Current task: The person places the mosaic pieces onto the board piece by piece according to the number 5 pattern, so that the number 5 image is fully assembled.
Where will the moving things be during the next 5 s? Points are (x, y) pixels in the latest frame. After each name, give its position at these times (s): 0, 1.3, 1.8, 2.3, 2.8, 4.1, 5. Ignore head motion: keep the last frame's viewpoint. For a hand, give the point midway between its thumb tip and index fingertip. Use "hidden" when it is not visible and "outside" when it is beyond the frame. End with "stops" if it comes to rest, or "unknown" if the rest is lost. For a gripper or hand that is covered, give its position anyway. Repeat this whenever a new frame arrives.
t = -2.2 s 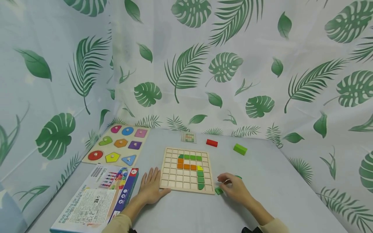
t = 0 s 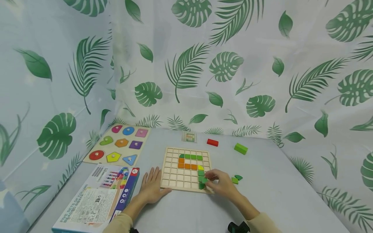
green square tile: (204, 181) (195, 185) stops
green square tile: hidden (241, 199) (241, 199) (242, 197) (243, 195) (223, 187) (199, 182)
right hand: (212, 179) (201, 183) (213, 180) (230, 185) (238, 191) (230, 184) (205, 179)

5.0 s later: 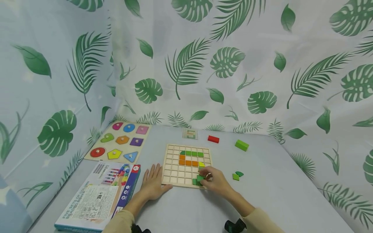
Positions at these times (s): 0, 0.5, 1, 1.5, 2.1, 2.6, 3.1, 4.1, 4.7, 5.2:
green square tile: (200, 179) (191, 179) (188, 181) stops
right hand: (206, 176) (196, 177) (193, 178) (193, 178) (208, 173) (225, 171) (241, 169) (247, 173) (249, 174) (243, 170)

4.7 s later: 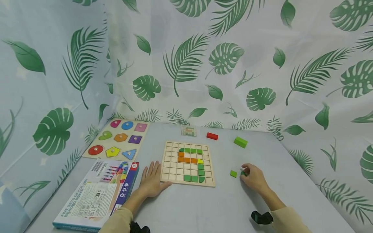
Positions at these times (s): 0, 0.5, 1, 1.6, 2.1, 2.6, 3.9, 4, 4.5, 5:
dark green quarter-circle tile: (243, 173) (236, 170) (220, 167) (201, 169) (187, 173) (180, 176) stops
right hand: (248, 171) (242, 167) (225, 165) (206, 165) (193, 168) (186, 171) (214, 165) (218, 165) (232, 167) (244, 171)

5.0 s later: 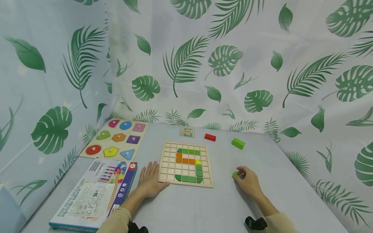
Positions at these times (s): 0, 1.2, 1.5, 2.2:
light green square tile: (235, 175) (208, 166) (196, 167) (179, 170)
right hand: (242, 172) (214, 164) (202, 164) (186, 166)

